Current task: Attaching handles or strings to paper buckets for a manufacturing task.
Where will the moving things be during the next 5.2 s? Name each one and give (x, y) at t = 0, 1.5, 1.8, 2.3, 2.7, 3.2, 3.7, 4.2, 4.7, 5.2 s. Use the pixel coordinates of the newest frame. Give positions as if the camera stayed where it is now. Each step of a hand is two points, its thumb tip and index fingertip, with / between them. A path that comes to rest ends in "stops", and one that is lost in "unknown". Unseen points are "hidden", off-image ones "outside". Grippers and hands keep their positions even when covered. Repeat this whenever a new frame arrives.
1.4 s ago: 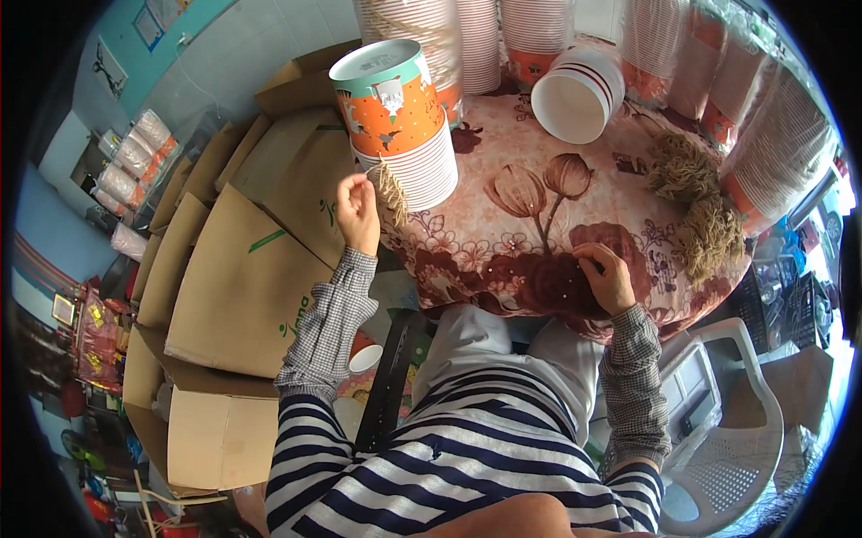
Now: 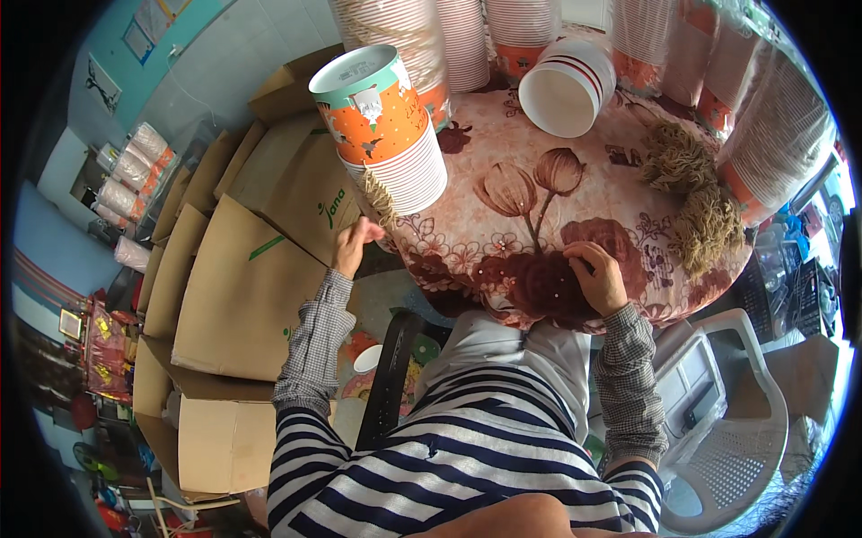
piece of twine: hidden hidden hidden hidden hidden (596, 144) (608, 149) (560, 148) (564, 150) (539, 161)
left hand: (364, 218)/(379, 231) (503, 183)/(507, 186) (530, 161)/(532, 163) (530, 159)/(528, 164) (530, 161)/(529, 166) (507, 142)/(526, 151) (549, 157)/(559, 165) (552, 166)/(557, 167) (551, 165)/(553, 171) (541, 163)/(539, 157)
right hand: (576, 260)/(573, 252) (596, 190)/(592, 187) (648, 165)/(646, 162) (685, 185)/(686, 180) (662, 167)/(662, 156) (523, 144)/(523, 140) (563, 142)/(559, 144) (561, 143)/(559, 142) (571, 152)/(574, 145) (549, 162)/(549, 164)

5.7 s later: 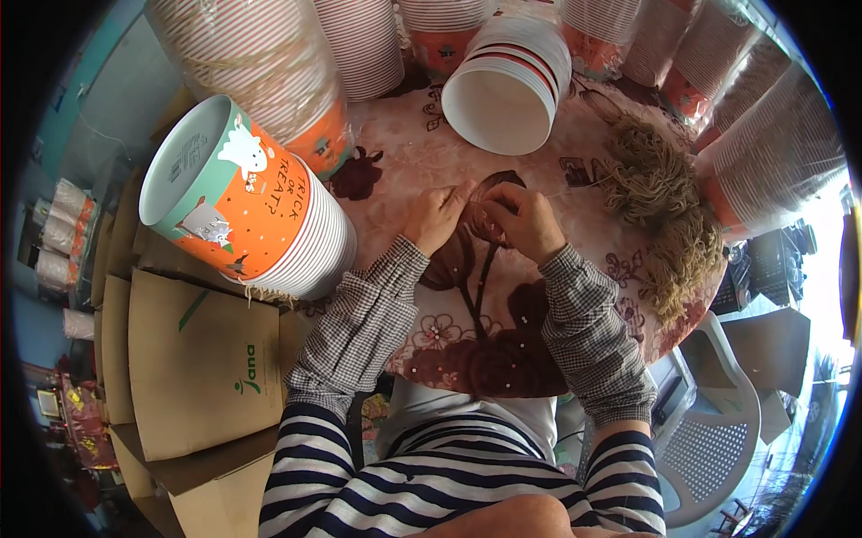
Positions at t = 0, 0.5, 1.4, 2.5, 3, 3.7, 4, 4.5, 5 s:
orange Halloween paper bucket: (498, 105) (498, 105) (498, 105) (488, 107) (471, 123) (464, 131) (464, 134) stops
piece of twine: (477, 202) (473, 201) (547, 146) (554, 138) (556, 138) (555, 202) (546, 204) stops
left hand: (471, 184)/(458, 212) (472, 204)/(467, 199) (514, 159)/(513, 151) (441, 105)/(431, 104) (431, 119)/(414, 107) (456, 193)/(454, 181) (462, 198)/(460, 183) unknown
right hand: (489, 207)/(490, 206) (490, 210)/(490, 204) (553, 149)/(550, 146) (561, 141)/(551, 144) (564, 145)/(552, 150) (487, 195)/(485, 196) (483, 202)/(480, 200) stops

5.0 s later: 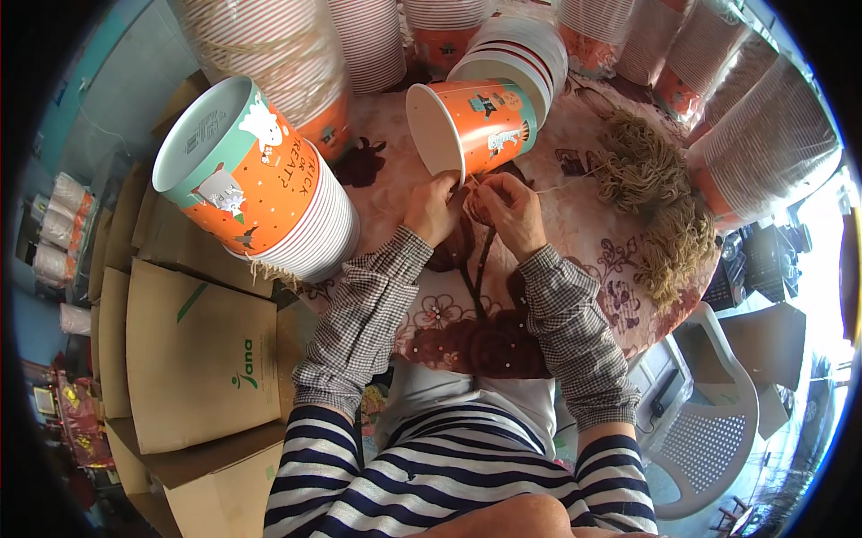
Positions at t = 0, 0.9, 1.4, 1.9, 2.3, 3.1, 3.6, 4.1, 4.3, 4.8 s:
orange Halloween paper bucket: (469, 128) (470, 135) (458, 126) (442, 128) (446, 131) (457, 136) (449, 134) stops
piece of twine: (543, 191) (493, 185) (542, 191) (567, 184) (573, 179) (517, 168) (523, 175) (515, 174) stops
left hand: (467, 187)/(465, 174) (483, 177)/(489, 172) (485, 177)/(481, 174) (515, 157)/(509, 126) (513, 170)/(505, 135) (513, 180)/(513, 172) (509, 182)/(513, 175) (507, 179)/(509, 179) (507, 182)/(509, 181) (503, 186)/(502, 181)
right hand: (483, 188)/(484, 190) (499, 181)/(500, 184) (478, 196)/(483, 180) (511, 181)/(507, 169) (523, 173)/(514, 163) (522, 169)/(523, 176) (534, 174)/(536, 164) (528, 176)/(530, 166) (530, 178)/(531, 166) (522, 178)/(524, 169)

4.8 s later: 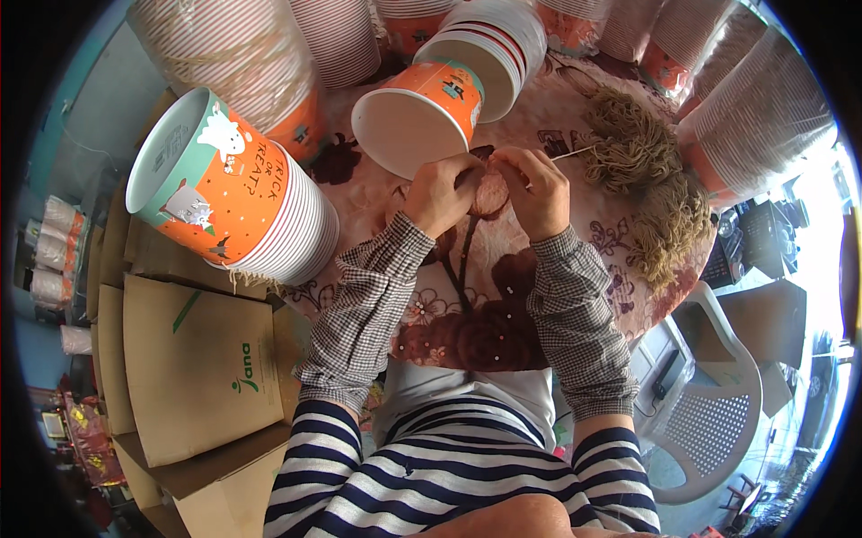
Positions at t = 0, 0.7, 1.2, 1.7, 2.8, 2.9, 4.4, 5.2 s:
orange Halloween paper bucket: (418, 120) (413, 120) (402, 121) (432, 130) (418, 130) stops
left hand: (482, 172)/(480, 167) (479, 156)/(480, 161) (476, 159)/(481, 150) (496, 180)/(493, 166) (481, 156)/(483, 155) (480, 155)/(481, 155) (480, 159)/(488, 161) (475, 161)/(479, 159)
right hand: (501, 163)/(502, 153) (496, 162)/(493, 164) (496, 166)/(498, 159) (511, 156)/(513, 150) (495, 164)/(495, 162) (493, 167)/(494, 163) (500, 165)/(501, 157) (517, 157)/(521, 155)

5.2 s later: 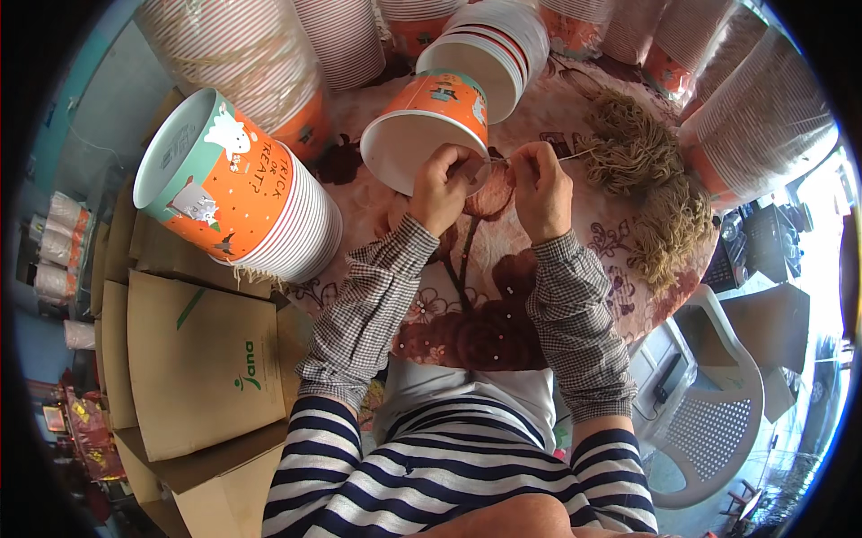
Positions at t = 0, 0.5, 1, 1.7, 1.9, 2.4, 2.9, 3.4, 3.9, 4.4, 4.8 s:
orange Halloween paper bucket: (426, 132) (420, 131) (415, 125) (412, 130) (409, 130) (414, 166) (423, 178) (429, 208) stops
piece of twine: (500, 160) (500, 154) (514, 147) (514, 145) (517, 152) (498, 117) (504, 193) (509, 243) (439, 276) (447, 290) (433, 275)
left hand: (476, 163)/(480, 161) (496, 170)/(498, 149) (497, 154)/(505, 148) (472, 143)/(471, 140) (467, 161)/(470, 156) (440, 88)/(435, 87) (378, 118)/(372, 115) (454, 275)/(465, 250) (442, 365)/(462, 356) (427, 381)/(426, 376) (376, 361)/(394, 357)
right hand: (518, 159)/(522, 157) (509, 162)/(512, 156) (522, 153)/(526, 148) (560, 145)/(564, 135) (558, 146)/(560, 138) (554, 142)/(550, 136) (543, 235)/(545, 227) (532, 299)/(520, 294) (470, 351)/(438, 318) (445, 387)/(437, 361) (442, 384)/(444, 375)

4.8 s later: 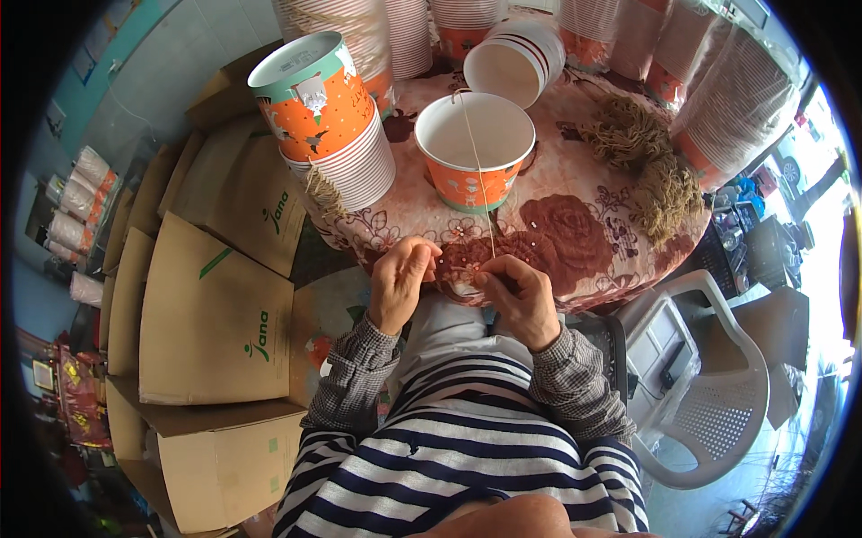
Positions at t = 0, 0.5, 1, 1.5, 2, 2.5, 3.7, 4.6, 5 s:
piece of twine: (481, 182) (482, 182) (481, 183) (489, 175) (563, 160) (523, 166) (481, 126) (499, 126) (493, 118)
left hand: (428, 246)/(438, 257) (455, 251)/(458, 285) (483, 273)/(478, 263) (617, 463)/(630, 450) (578, 430)/(580, 423) (492, 170)/(494, 159) (487, 174)/(486, 171) (493, 154)/(484, 110) (504, 159)/(496, 154)
right hand: (481, 279)/(482, 275) (486, 278)/(486, 274) (492, 286)/(487, 276) (490, 283)/(490, 275) (598, 201)/(600, 201) (515, 193)/(510, 195) (498, 145)/(491, 138) (498, 142)/(499, 140) (500, 140)/(506, 149)

